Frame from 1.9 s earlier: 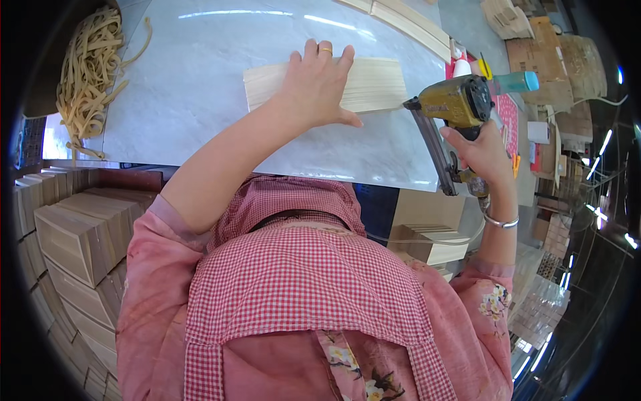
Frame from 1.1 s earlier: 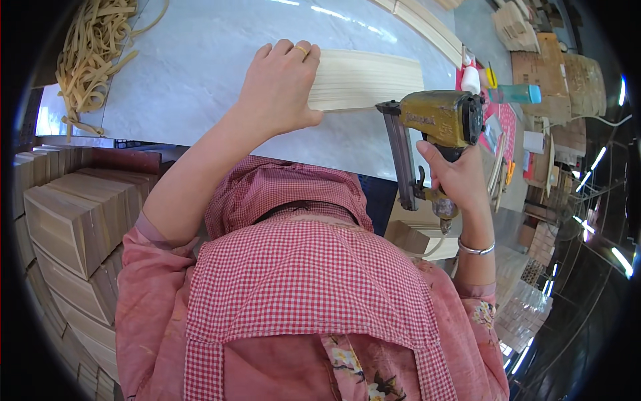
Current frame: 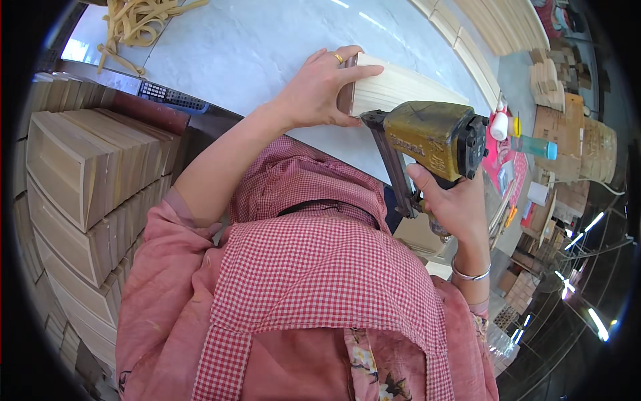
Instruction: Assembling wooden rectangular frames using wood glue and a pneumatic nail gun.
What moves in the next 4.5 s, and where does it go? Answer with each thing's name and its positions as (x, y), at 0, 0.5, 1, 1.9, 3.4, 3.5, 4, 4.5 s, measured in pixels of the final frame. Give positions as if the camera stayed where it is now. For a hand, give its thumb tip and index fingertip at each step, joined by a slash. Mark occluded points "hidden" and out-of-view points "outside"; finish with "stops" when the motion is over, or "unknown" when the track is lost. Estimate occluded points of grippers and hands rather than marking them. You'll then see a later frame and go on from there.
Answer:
wooden box with base: (406, 98) (406, 92) (392, 82) (407, 98) (419, 116) stops
yellow pneumatic nail gun: (429, 148) (430, 149) (428, 114) (496, 183) (486, 193) stops
left hand: (351, 119)/(379, 72) (355, 123)/(368, 49) (353, 121)/(356, 45) (361, 94)/(345, 52) (354, 120)/(370, 88) stops
right hand: (412, 168)/(423, 157) (415, 165)/(426, 156) (412, 132)/(428, 125) (485, 191)/(498, 183) (427, 141)/(431, 139) (435, 142)/(439, 140) (433, 144)/(436, 145) (426, 140)/(432, 141)

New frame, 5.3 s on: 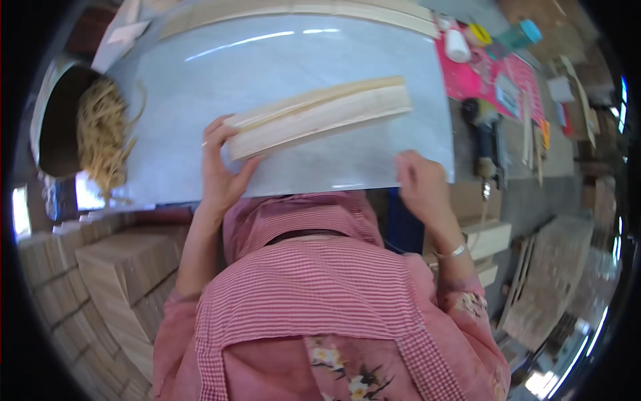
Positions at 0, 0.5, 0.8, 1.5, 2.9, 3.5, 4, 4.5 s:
wooden box with base: (320, 115) (303, 115) (287, 119) (294, 123) (88, 277) (103, 279) stops
grooved wooden strip that folds into a frame: (311, 9) (311, 9) (311, 9) (311, 9) (311, 9) (311, 9) (280, 15) (254, 37)
left hand: (257, 159)/(237, 128) (227, 147)/(215, 112) (215, 170)/(208, 144) (214, 153)/(212, 146) (99, 294)/(92, 291) (92, 296)/(92, 289) (126, 167)/(101, 148) (166, 65)/(163, 37)
right hand: (401, 170)/(395, 161) (412, 103)/(405, 88) (385, 119)/(380, 107) (379, 142)/(380, 133) (231, 181)/(223, 164) (265, 145)/(257, 125) (392, 33)/(392, 21) (428, 86)/(420, 76)

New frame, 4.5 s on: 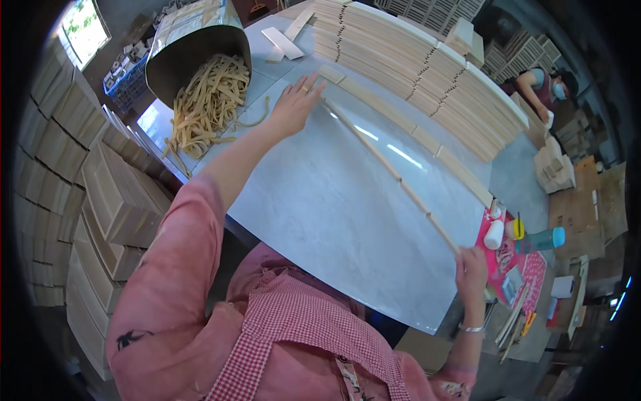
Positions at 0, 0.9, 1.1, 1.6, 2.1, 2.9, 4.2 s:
grooved wooden strip that folds into a frame: (391, 170) (366, 213) (349, 205) (348, 202) (346, 199) (333, 198) (353, 232)
left hand: (302, 107)/(317, 86) (301, 177)/(313, 157) (316, 182)/(319, 161) (320, 186)/(320, 161) (302, 210)/(313, 162) (312, 220)/(323, 174) (301, 234)/(315, 192)
right hand: (459, 261)/(459, 251) (385, 248)/(390, 241) (357, 234)/(368, 228) (353, 217)/(365, 215) (336, 220)/(350, 213) (267, 135)/(265, 126) (305, 218)/(314, 216)

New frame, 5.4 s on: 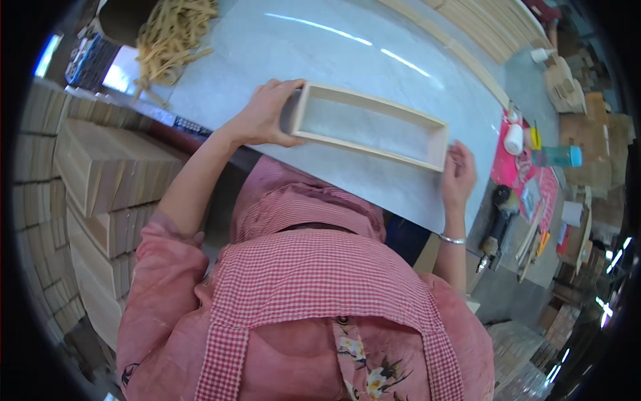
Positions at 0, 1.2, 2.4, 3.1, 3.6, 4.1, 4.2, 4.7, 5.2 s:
grooved wooden strip that folds into a frame: (371, 127) (371, 125) (363, 115) stops
white glue bottle with red nozzle: (514, 138) (514, 138) (521, 142) (531, 154) (382, 137) (355, 126) (355, 123) (359, 98) (382, 97)
left hand: (295, 138)/(307, 82) (292, 108)/(291, 96) (256, 115)/(261, 110) (359, 167)/(368, 145) (360, 175)/(370, 156) (361, 180)/(365, 162) (361, 179)/(364, 163) (361, 179)/(360, 168) (359, 176)/(356, 168)
right hand: (447, 157)/(453, 143) (312, 141)/(301, 133) (504, 141)/(516, 143) (530, 162)/(527, 161) (393, 144)/(415, 118) (357, 137)/(382, 101) (357, 136)/(381, 99) (359, 111)/(386, 80) (380, 109)/(408, 84)

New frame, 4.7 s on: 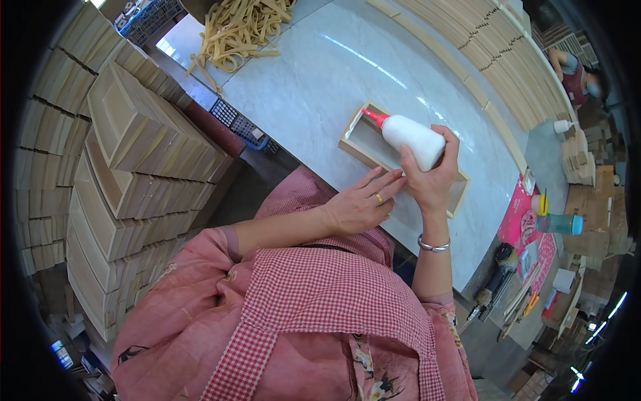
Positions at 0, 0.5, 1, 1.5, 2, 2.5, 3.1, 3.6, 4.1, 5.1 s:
white glue bottle with red nozzle: (411, 139) (430, 144) (474, 193) (492, 223) (484, 246) (440, 217) (413, 194) (456, 239) (476, 261) (525, 215)
right hand: (404, 150)/(433, 128) (421, 153)/(450, 136) (463, 196)/(490, 188) (482, 223)/(506, 220) (474, 248)/(499, 244) (432, 223)/(463, 211) (403, 200)/(435, 182) (445, 241)/(474, 233) (466, 262)/(490, 258) (517, 203)/(522, 212)

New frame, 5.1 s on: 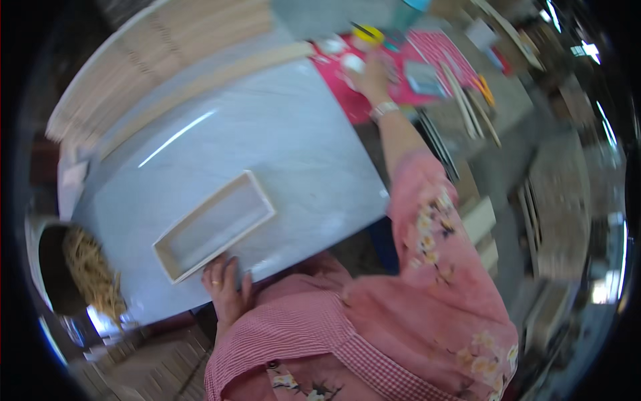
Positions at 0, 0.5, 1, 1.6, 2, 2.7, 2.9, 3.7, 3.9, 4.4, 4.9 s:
thin rectangular wooden panel: hidden (472, 210) (476, 212) (256, 265) (195, 272) (189, 245) (190, 244) (195, 241) (195, 242) (205, 232) (207, 229)
left hand: (248, 279)/(237, 264) (234, 276)/(225, 260) (231, 268)/(222, 252) (170, 269)/(179, 246) (159, 289)/(161, 272) (184, 282)/(176, 276) (183, 282)/(176, 277) (182, 285)/(176, 281) (181, 285)/(175, 282) (178, 286)/(172, 281) (176, 293)/(168, 286)
right hand: (340, 67)/(356, 63) (467, 194)/(481, 204) (456, 211)/(467, 227) (298, 272)/(277, 237) (271, 251)/(221, 233) (253, 222)/(208, 199) (255, 218)/(212, 196) (257, 219)/(216, 198) (253, 213)/(220, 195) (290, 202)/(289, 200) (284, 205)/(282, 202)

